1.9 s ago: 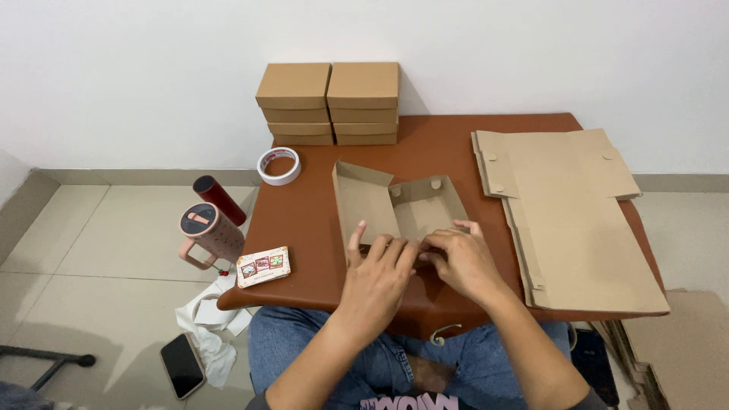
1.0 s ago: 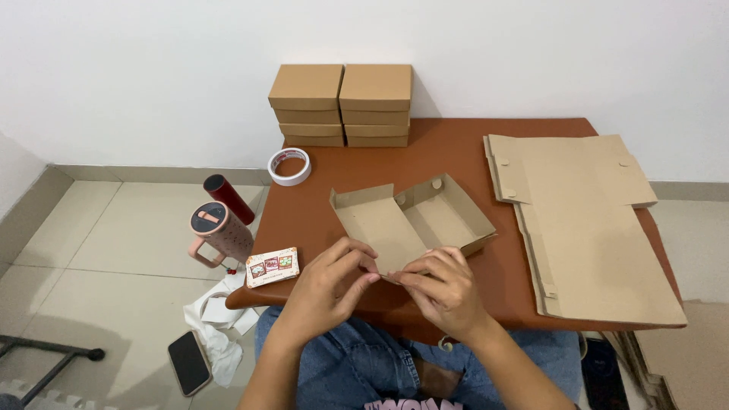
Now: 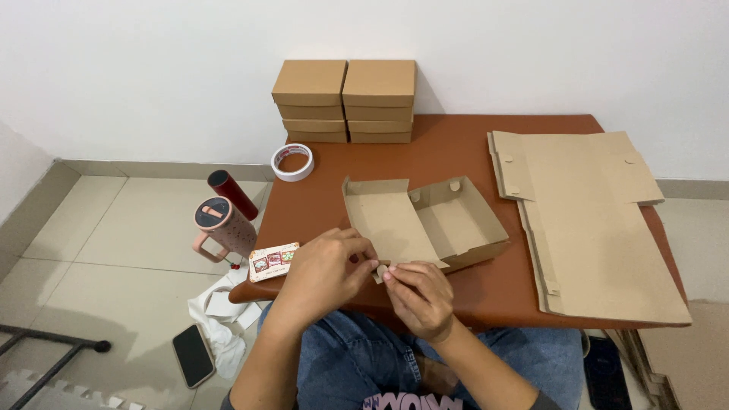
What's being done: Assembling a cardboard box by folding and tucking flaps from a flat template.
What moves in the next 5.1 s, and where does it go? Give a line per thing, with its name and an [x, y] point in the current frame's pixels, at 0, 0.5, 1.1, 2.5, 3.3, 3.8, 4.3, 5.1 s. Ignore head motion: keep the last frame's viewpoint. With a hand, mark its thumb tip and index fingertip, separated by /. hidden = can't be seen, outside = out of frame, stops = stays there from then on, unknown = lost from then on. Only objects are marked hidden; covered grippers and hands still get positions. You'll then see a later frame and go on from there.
left hand: [369, 266]/[369, 264] [366, 272]/[366, 269] [370, 266]/[369, 266] [376, 274]/[385, 251] [390, 267]/[398, 260] [389, 303]/[386, 249] [414, 296]/[410, 288] [460, 290]/[451, 289]
right hand: [385, 274]/[387, 278] [384, 266]/[384, 280] [384, 266]/[383, 274] [402, 249]/[390, 245] [404, 263]/[395, 259] [444, 283]/[439, 290] [511, 214]/[502, 218] [489, 289]/[492, 283]

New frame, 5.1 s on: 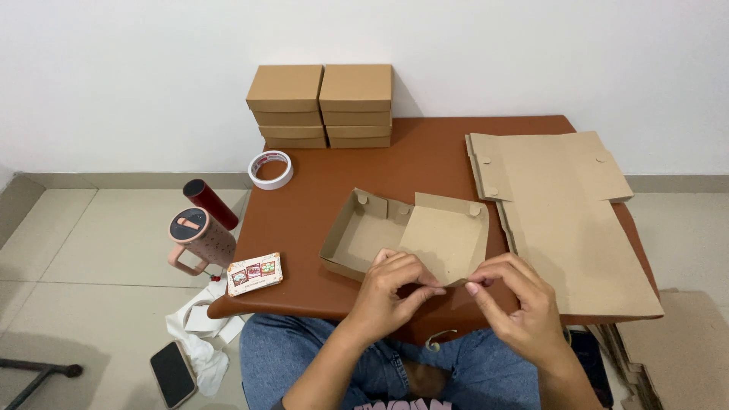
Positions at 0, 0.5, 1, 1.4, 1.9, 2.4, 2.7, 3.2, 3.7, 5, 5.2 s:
brown cardboard box with hinged lid: [404, 237] [397, 233] [396, 228] [394, 228] [392, 228] [390, 227] [391, 223] [392, 225] [389, 226] [391, 221] [396, 215]
left hand: [443, 293]/[434, 293] [431, 271]/[430, 271] [437, 278]/[436, 276] [439, 281]/[441, 282] [438, 282]/[436, 284] [435, 280]/[435, 280] [431, 279]/[432, 275] [441, 278]/[439, 273] [441, 269]/[440, 267] [418, 297]/[426, 275] [366, 299]/[365, 278]
right hand: [471, 290]/[473, 284] [468, 282]/[468, 277] [464, 273]/[463, 265] [465, 275]/[449, 263] [458, 277]/[446, 270] [450, 270]/[453, 274] [443, 260]/[455, 267] [452, 257]/[457, 266] [448, 253]/[454, 261] [439, 273]/[449, 235] [441, 269]/[448, 239]

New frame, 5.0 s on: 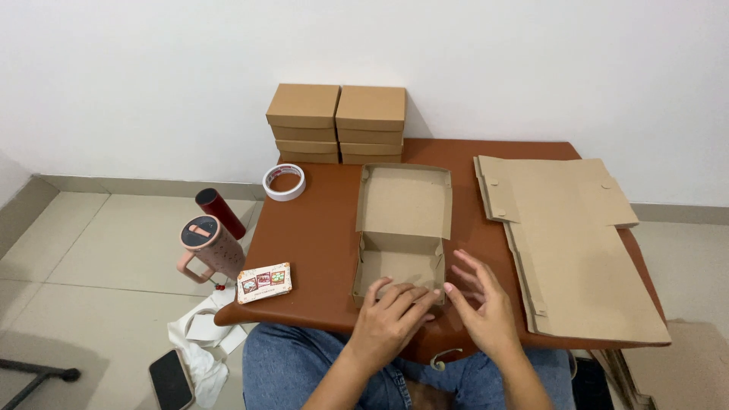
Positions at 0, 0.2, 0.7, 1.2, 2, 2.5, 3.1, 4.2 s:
small printed card: [264, 281] [264, 281] [264, 276] [272, 270] [270, 268] [269, 269] [344, 270] [401, 271]
left hand: [426, 312]/[434, 290] [373, 311]/[374, 289] [261, 296]/[258, 273] [258, 292]/[261, 275] [255, 292]/[256, 282] [255, 289]/[253, 278] [314, 293]/[323, 274] [365, 226]/[346, 213]
right hand: [447, 290]/[458, 253] [449, 286]/[457, 257] [285, 289]/[275, 267] [291, 283]/[281, 271] [287, 282]/[282, 275] [291, 277]/[287, 277] [367, 290]/[360, 278] [461, 218]/[480, 205]

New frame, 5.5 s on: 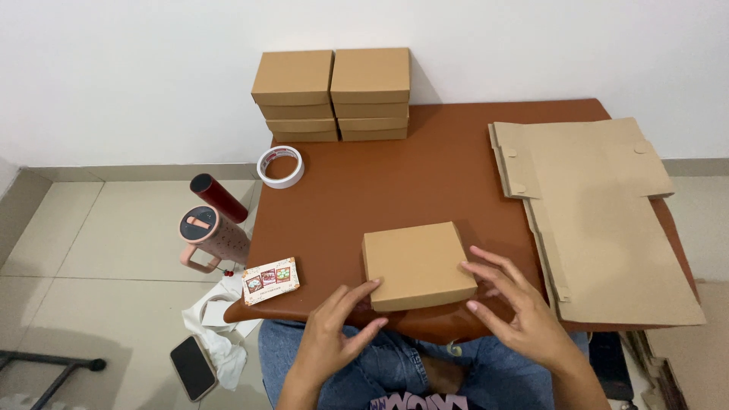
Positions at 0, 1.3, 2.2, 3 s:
brown cardboard box with hinged lid: [418, 266] [413, 260] [410, 247] [290, 64]
left hand: [380, 321]/[376, 281] [381, 307]/[372, 284] [373, 291]/[361, 260] [265, 87]/[242, 62]
right hand: [473, 304]/[462, 267] [462, 301]/[460, 277] [444, 286]/[459, 248] [330, 87]/[332, 48]

